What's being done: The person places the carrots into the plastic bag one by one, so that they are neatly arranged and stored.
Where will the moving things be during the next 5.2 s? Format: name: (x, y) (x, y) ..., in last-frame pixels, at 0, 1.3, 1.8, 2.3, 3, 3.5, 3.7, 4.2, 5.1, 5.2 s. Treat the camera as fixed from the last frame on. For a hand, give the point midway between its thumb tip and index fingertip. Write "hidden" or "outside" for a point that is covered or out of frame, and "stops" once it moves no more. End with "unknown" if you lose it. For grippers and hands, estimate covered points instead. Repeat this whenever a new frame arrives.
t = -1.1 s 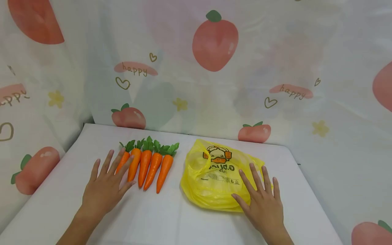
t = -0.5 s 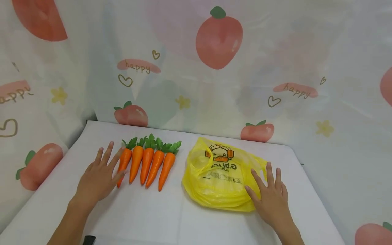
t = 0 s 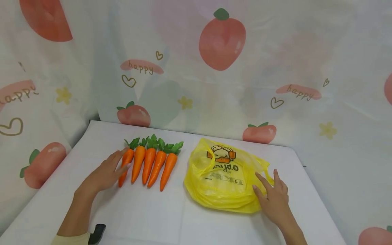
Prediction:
orange carrot with green leaves: (126, 161) (127, 162) (125, 161) (134, 149) (163, 148) (191, 152) (198, 156) (211, 167) (222, 177) (224, 177)
yellow plastic bag with duck print: (225, 177) (216, 178) stops
left hand: (137, 157) (140, 162) (138, 160) (146, 150) (174, 148) (201, 152) (209, 156) (223, 166) (233, 176) (236, 175)
right hand: (260, 179) (250, 184) stops

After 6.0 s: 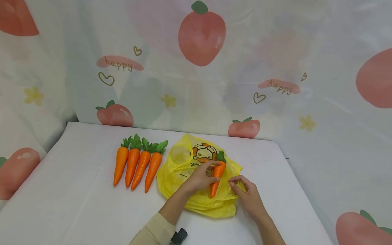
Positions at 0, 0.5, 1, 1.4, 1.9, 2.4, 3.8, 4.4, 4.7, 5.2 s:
left hand: (228, 171) (228, 170) (229, 174) (230, 175) (229, 175) (225, 169) (191, 155) (166, 153) (151, 152) (130, 151)

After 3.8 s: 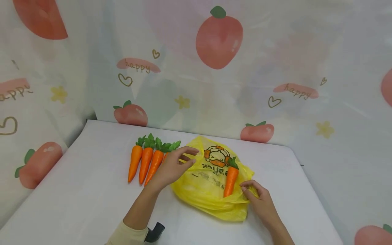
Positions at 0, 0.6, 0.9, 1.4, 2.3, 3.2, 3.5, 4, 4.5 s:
orange carrot with green leaves: (135, 159) (135, 159) (135, 159) (135, 159) (135, 159) (132, 160) (130, 157) (130, 155) (133, 151)
left hand: (204, 156) (179, 153) (164, 151) (144, 149) (145, 156) (145, 160) (142, 158) (141, 155) (144, 150)

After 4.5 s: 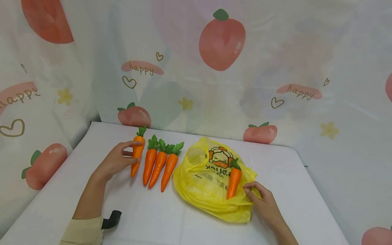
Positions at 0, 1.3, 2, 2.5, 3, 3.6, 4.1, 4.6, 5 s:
orange carrot with green leaves: (137, 152) (158, 150) (175, 150) (186, 152) (198, 154) (210, 159) (217, 162) (221, 169) (221, 171)
left hand: (148, 151) (168, 153) (185, 154) (196, 156) (207, 158) (220, 163) (227, 166) (232, 172) (232, 174)

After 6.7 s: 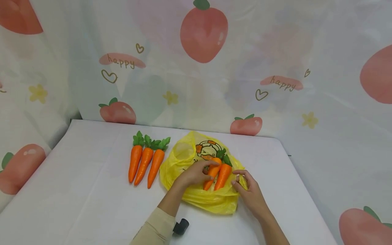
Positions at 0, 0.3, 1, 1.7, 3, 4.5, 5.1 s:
left hand: (222, 171) (223, 172) (223, 172) (222, 169) (212, 152) (173, 145) (154, 146)

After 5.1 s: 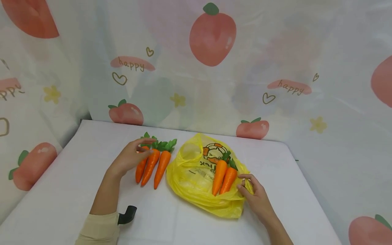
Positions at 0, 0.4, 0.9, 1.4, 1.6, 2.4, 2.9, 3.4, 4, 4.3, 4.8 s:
orange carrot with green leaves: (141, 164) (141, 164) (141, 164) (141, 164) (141, 164) (143, 160) (141, 158) (140, 154) (140, 148) (143, 146) (149, 144)
left hand: (162, 147) (152, 147) (149, 149) (149, 152) (150, 152) (153, 155) (153, 156) (150, 151) (151, 147) (154, 145) (160, 143)

